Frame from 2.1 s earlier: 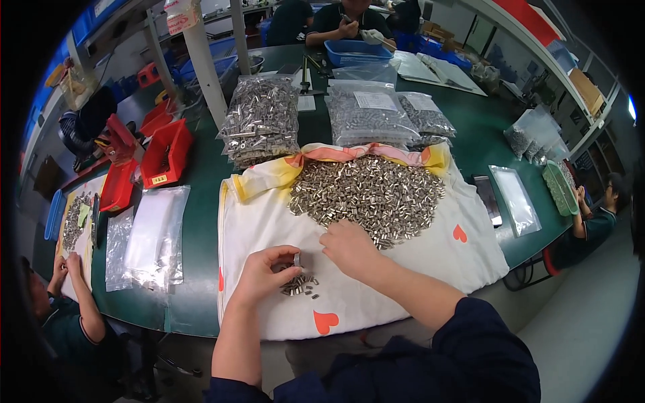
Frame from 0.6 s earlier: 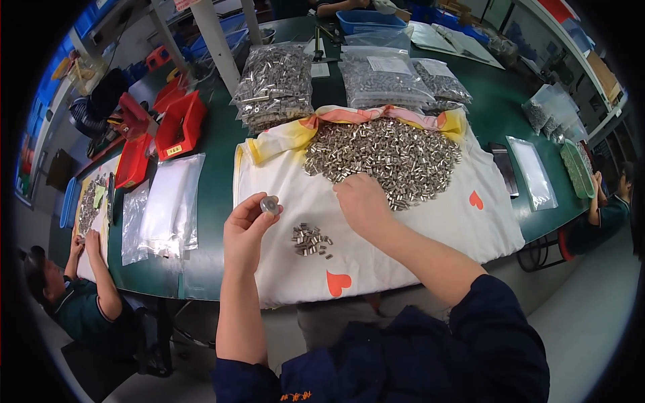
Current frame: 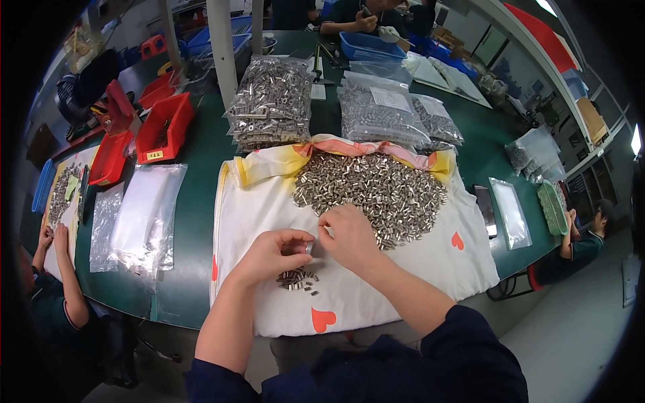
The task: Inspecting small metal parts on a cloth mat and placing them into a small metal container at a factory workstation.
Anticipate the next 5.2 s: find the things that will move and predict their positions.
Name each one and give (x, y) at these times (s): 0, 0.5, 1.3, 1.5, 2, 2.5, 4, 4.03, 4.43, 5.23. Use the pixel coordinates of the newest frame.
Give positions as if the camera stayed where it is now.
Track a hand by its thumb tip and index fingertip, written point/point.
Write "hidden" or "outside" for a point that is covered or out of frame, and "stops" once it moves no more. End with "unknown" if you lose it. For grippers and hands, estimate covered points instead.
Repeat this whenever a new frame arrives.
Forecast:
round metal ring gauge: (308, 247) (297, 234) (293, 239) (292, 247) (297, 257) (295, 251) (301, 230) (301, 230) (302, 231) (303, 249)
small metal cylinder: (328, 230) (303, 236) (299, 240) hidden hidden hidden hidden hidden hidden hidden
small metal cylinder: hidden hidden hidden hidden hidden (314, 216) (307, 232) (307, 232) hidden hidden
left hand: (308, 259)/(312, 242) (295, 244)/(297, 223) (290, 251)/(292, 230) (292, 257)/(295, 238) (293, 270)/(299, 251) (294, 261)/(298, 243) (301, 242)/(302, 223) (301, 242)/(302, 223) (302, 244)/(303, 225) (302, 259)/(304, 242)
right hand: (322, 229)/(326, 226) (308, 239)/(306, 235) (306, 246)/(307, 240) (301, 252)/(303, 246) (324, 222)/(324, 218) (320, 221)/(321, 218) (311, 236)/(312, 231) (311, 237)/(312, 231) (311, 236)/(311, 232) (334, 212)/(337, 207)

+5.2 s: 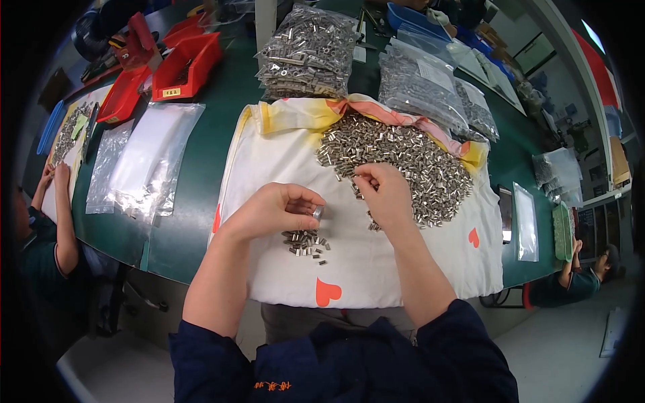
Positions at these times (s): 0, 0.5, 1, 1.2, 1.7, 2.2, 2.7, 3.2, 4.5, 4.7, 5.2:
round metal ring gauge: (317, 213) (322, 213) (319, 195) (320, 194) (321, 196) (320, 194) (314, 199) (316, 217) (319, 213) (314, 209) (310, 193)
small metal cylinder: hidden (351, 187) (326, 196) (325, 197) (325, 199) hidden hidden hidden hidden hidden hidden
small metal cylinder: hidden hidden hidden hidden hidden hidden hidden hidden hidden (332, 177) (316, 196)
left hand: (314, 224)/(320, 206) (320, 223)/(325, 205) (317, 205)/(320, 186) (318, 207)/(320, 188) (319, 208)/(322, 190) (317, 206)/(321, 187) (312, 211)/(317, 193) (315, 229)/(316, 212) (317, 225)/(320, 208) (314, 223)/(317, 207) (307, 203)/(311, 182)
right hand: (357, 180)/(361, 174) (353, 193)/(355, 190) (331, 201)/(331, 196) (328, 204)/(331, 197) (331, 203)/(331, 196) (331, 200)/(329, 193) (323, 206)/(323, 201) (335, 180)/(333, 177) (345, 187)/(348, 187) (339, 184)/(343, 181) (321, 201)/(318, 196)

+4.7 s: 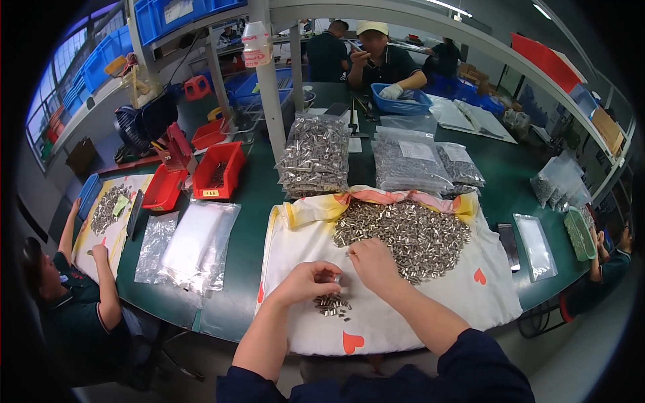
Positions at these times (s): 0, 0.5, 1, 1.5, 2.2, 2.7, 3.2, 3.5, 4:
round metal ring gauge: (337, 279) (332, 267) (332, 267) (330, 272) (338, 289) (339, 281) (337, 278) (336, 277) (339, 266)
small metal cylinder: (348, 253) (337, 269) (337, 268) (334, 272) hidden hidden hidden hidden hidden
small metal cylinder: hidden hidden hidden hidden hidden hidden hidden (359, 266) (344, 266)
left hand: (337, 290)/(339, 277) (330, 275)/(332, 259) (330, 276)/(333, 260) (328, 280)/(331, 265) (336, 298)/(341, 284) (338, 292)/(342, 279) (336, 288)/(340, 273) (336, 287)/(339, 272) (337, 275)/(339, 258)
right hand: (354, 258)/(357, 255) (341, 273)/(338, 268) (341, 272)/(340, 268) (340, 276)/(339, 270) (360, 263)/(358, 261) (360, 263)/(356, 263) (355, 261)/(356, 260) (355, 265)/(355, 263) (347, 271)/(347, 266)

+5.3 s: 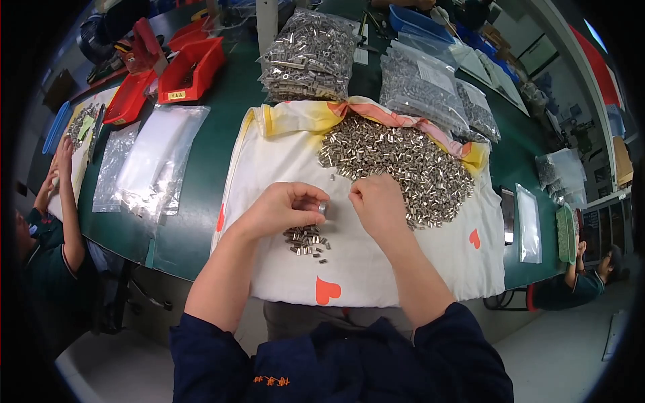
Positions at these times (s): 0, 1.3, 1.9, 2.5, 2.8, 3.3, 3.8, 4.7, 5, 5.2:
round metal ring gauge: (321, 209) (317, 205) (322, 207) (317, 195) (319, 197) (322, 200) (321, 208) (322, 197) (320, 202) (325, 208)
left hand: (321, 220)/(325, 202) (315, 215)/(318, 197) (322, 218)/(325, 202) (315, 206)/(318, 188) (314, 210)/(318, 190) (319, 212)/(322, 194) (320, 219)/(325, 202) (320, 209)/(323, 192) (320, 213)/(322, 195) (323, 219)/(327, 199)
right hand: (351, 196)/(355, 194) (328, 210)/(329, 201) (341, 182)/(339, 179) (327, 207)/(326, 199) (329, 206)/(330, 200) (332, 208)/(333, 200) (354, 189)/(357, 188) (331, 203)/(330, 197) (328, 208)/(330, 200) (364, 186)/(364, 181)

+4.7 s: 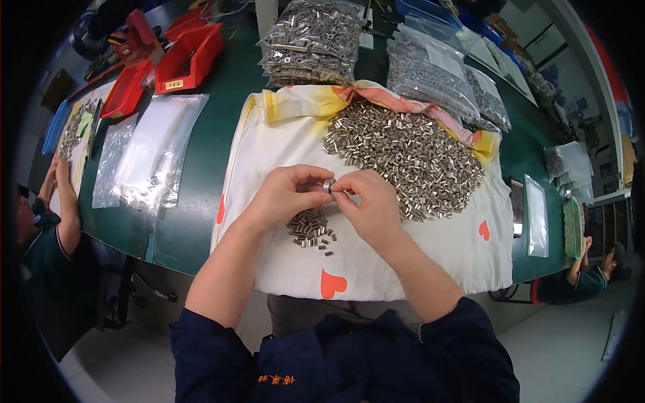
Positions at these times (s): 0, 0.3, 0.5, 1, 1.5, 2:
round metal ring gauge: (329, 185) (326, 191) (331, 196) (332, 187) (329, 187) (336, 208)
small metal cylinder: hidden hidden (366, 170) (343, 186) (333, 190) hidden
left hand: (326, 198)/(329, 180) (327, 202)/(329, 183) (330, 209)/(334, 187) (330, 200)/(334, 180) (328, 200)/(330, 180) (328, 223)/(336, 200)
right hand: (338, 192)/(337, 185) (335, 197)/(338, 189) (372, 174)/(373, 168) (353, 190)/(352, 183) (341, 195)/(340, 188) (375, 183)/(375, 179)

